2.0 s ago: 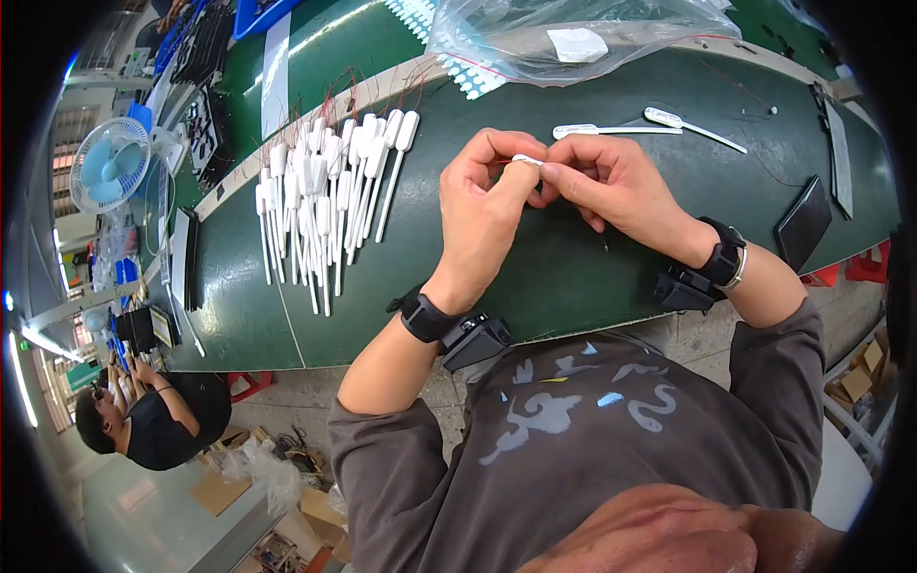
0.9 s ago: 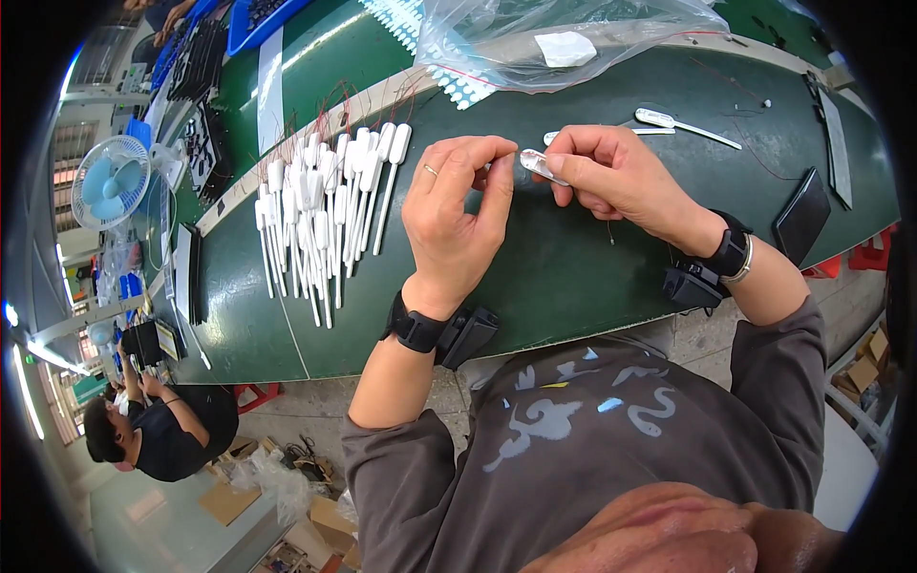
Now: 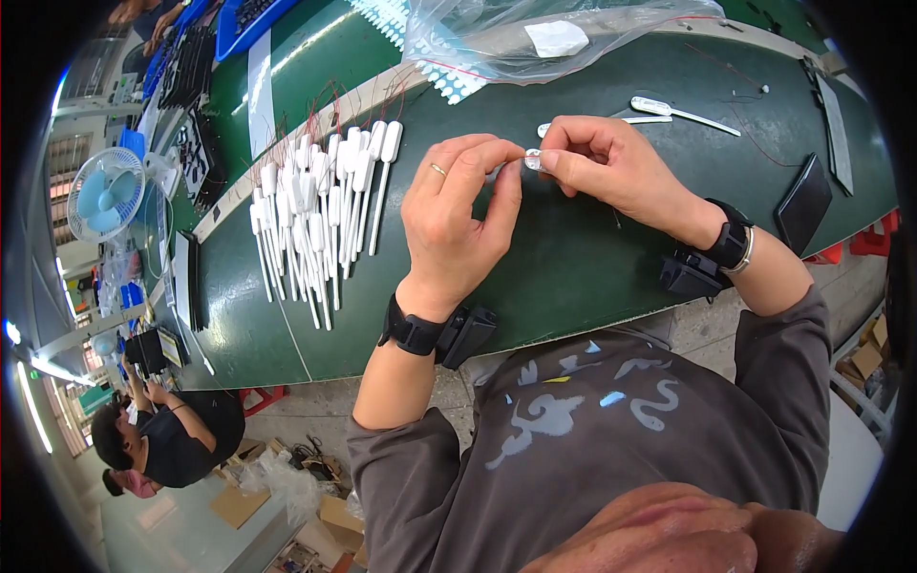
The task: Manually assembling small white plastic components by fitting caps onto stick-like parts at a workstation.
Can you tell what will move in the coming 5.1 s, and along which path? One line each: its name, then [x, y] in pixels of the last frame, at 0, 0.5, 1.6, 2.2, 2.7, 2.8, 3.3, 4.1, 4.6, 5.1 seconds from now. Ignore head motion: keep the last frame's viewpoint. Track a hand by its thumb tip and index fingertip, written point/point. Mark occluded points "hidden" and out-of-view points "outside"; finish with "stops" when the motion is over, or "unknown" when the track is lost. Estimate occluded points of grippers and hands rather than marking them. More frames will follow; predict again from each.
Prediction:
white plastic stick part with oval head: [539, 160] [527, 157] [522, 167] [531, 161] [533, 163] [533, 162] [533, 163] [555, 165] [556, 168] [561, 172]
left hand: [506, 165]/[513, 152] [518, 160]/[523, 141] [517, 167]/[519, 157] [524, 168]/[532, 152] [509, 174]/[508, 158] [503, 170]/[502, 162] [509, 174]/[507, 162] [498, 193]/[519, 171] [507, 185]/[511, 171] [511, 184]/[513, 172]
right hand: [544, 161]/[549, 175] [541, 166]/[538, 172] [534, 183]/[528, 185] [544, 173]/[551, 180] [545, 168]/[552, 173] [542, 169]/[552, 174] [542, 165]/[549, 176] [543, 173]/[558, 179] [546, 175]/[561, 179] [546, 181]/[561, 182]

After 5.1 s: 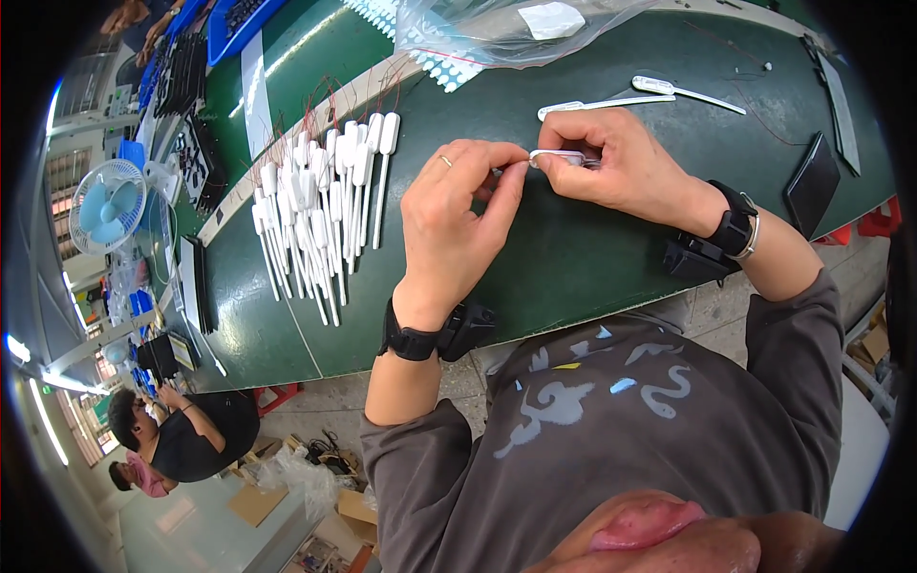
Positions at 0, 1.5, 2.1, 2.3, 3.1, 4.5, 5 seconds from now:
white plastic stick part with oval head: [565, 156] [543, 168] [558, 176] [560, 176] [556, 166] stops
thin red wire: hidden [645, 219] [661, 195] [627, 218] [597, 197] [529, 161] [562, 172]
left hand: [514, 170]/[515, 158] [529, 177]/[519, 172] [492, 184]/[482, 183] [492, 181]/[481, 181] [521, 187]/[509, 180] [464, 180]/[465, 171] [472, 198]/[464, 186]
right hand: [550, 166]/[565, 166] [549, 177]/[575, 181] [662, 169]/[662, 155] [651, 224]/[659, 207] [603, 193]/[616, 195] [625, 164]/[627, 154] [628, 162]/[627, 150]

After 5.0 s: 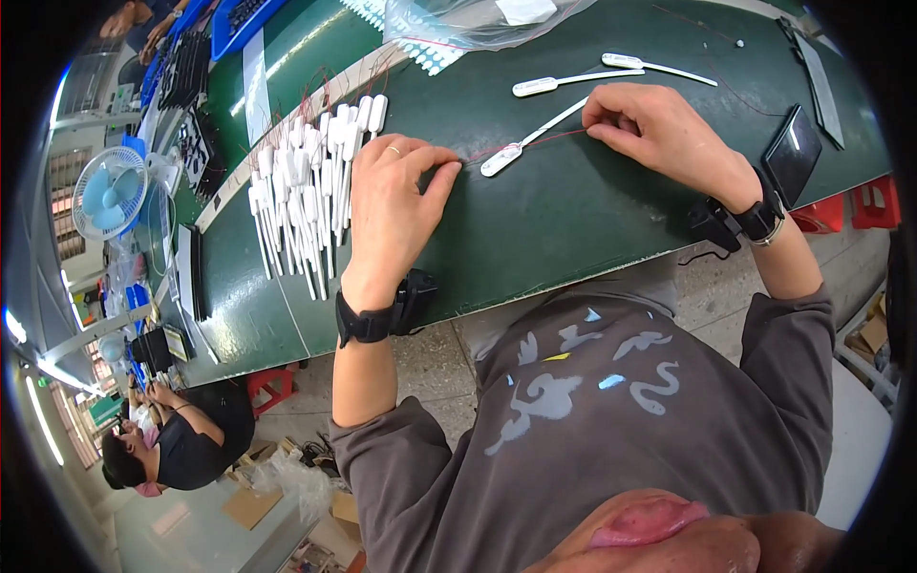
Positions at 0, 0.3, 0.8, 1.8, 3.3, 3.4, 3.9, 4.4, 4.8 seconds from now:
white plastic stick part with oval head: [532, 138] [535, 135] [542, 129] [533, 132] [516, 180] [527, 182] [525, 163] [523, 151] [526, 154]
thin red wire: [536, 142] [558, 123] [562, 125] [547, 129] hidden hidden hidden hidden [517, 153]
left hand: [452, 170]/[445, 159] [509, 155]/[499, 137] [513, 151]/[512, 139] [510, 152]/[506, 137] [504, 157]/[527, 131] [518, 166]/[545, 137] [519, 161]/[532, 157] [497, 155]/[500, 145] [493, 156]/[489, 148]
right hand: [600, 130]/[598, 120] [596, 112]/[594, 103] [600, 110]/[599, 103] [585, 113]/[577, 99] [556, 159]/[539, 151] [569, 154]/[553, 151] [565, 145]/[556, 142] [550, 144]/[530, 134] [552, 149]/[541, 144]

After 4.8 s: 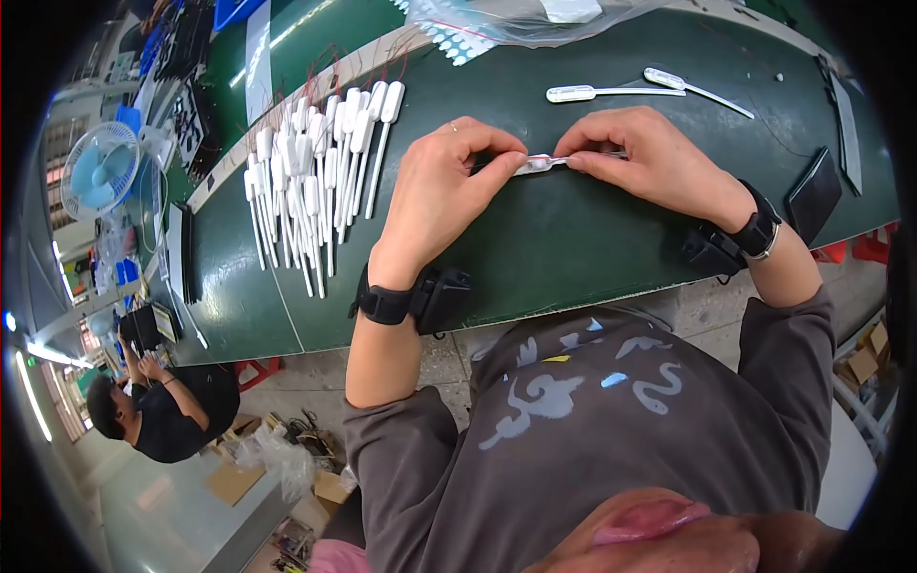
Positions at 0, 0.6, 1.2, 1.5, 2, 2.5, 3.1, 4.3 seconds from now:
white plastic stick part with oval head: [550, 162] [554, 153] [537, 148] [539, 147] [514, 160] [535, 151] [548, 152] [552, 134]
left hand: [516, 161]/[512, 151] [516, 158]/[511, 151] [515, 148]/[510, 148] [516, 146]/[512, 147] [536, 153]/[530, 157] [547, 151]/[537, 140] [540, 150]/[539, 144] [524, 140]/[524, 136]
right hand: [580, 161]/[568, 153] [578, 152]/[570, 143] [575, 151]/[557, 137] [580, 152]/[559, 137] [579, 158]/[558, 144] [566, 152]/[566, 153] [564, 150]/[567, 151] [569, 137]/[572, 133]

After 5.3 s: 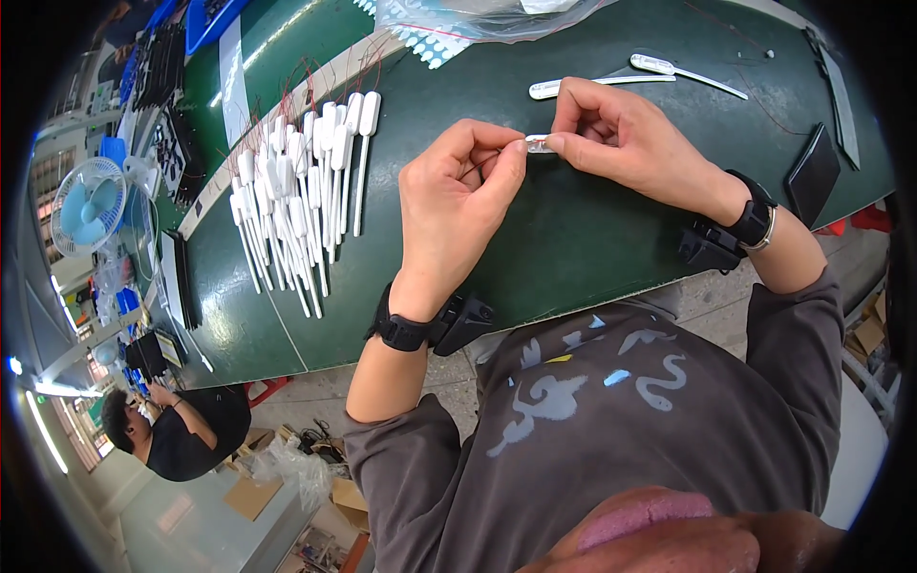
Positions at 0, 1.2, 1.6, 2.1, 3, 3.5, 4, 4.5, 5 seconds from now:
white plastic stick part with oval head: [542, 143] [546, 137] [559, 124] [552, 125] [539, 130] [553, 132] [553, 138] [579, 139] [559, 153]
left hand: [516, 150]/[513, 148] [522, 152]/[526, 141] [543, 144]/[543, 135] [538, 138]/[539, 135] [532, 137]/[529, 139] [523, 151]/[514, 128] [518, 152]/[525, 138] [523, 157]/[534, 145] [524, 162]/[536, 147]
right hand: [555, 149]/[574, 145] [553, 139]/[561, 143] [569, 136]/[571, 131] [561, 133]/[563, 129] [557, 139]/[557, 137] [561, 135]/[575, 137] [561, 143]/[577, 142] [565, 154]/[587, 142] [566, 159]/[588, 154]

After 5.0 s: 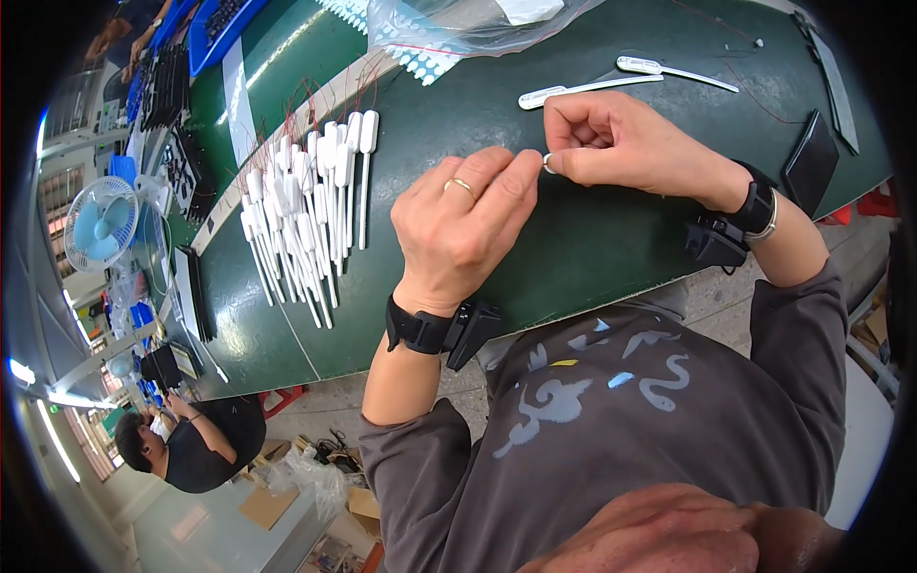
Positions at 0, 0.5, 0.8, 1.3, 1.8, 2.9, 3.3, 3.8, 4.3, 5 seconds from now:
white plastic stick part with oval head: [550, 162] [553, 160] [591, 144] [589, 115] [573, 140] [551, 108] [548, 103] [548, 105] [548, 107] [540, 123]
thin red wire: hidden hidden hidden [480, 57] [508, 34] [561, 45] [576, 40] [577, 40] [571, 44] [565, 47]
left hand: [517, 173]/[527, 158] [525, 178]/[535, 152] [520, 157]/[524, 126] [596, 129]/[584, 114] [563, 114]/[577, 123] [545, 128]/[542, 121] [541, 125]/[539, 122] [542, 128]/[536, 126] [540, 129]/[536, 129] [545, 134]/[539, 111]
right hand: [557, 168]/[578, 161] [558, 165]/[574, 164] [556, 133]/[568, 145] [586, 50]/[564, 58] [570, 62]/[565, 79] [561, 82]/[579, 96] [564, 85]/[574, 95] [568, 88]/[575, 98] [565, 86]/[572, 100] [559, 99]/[573, 110]

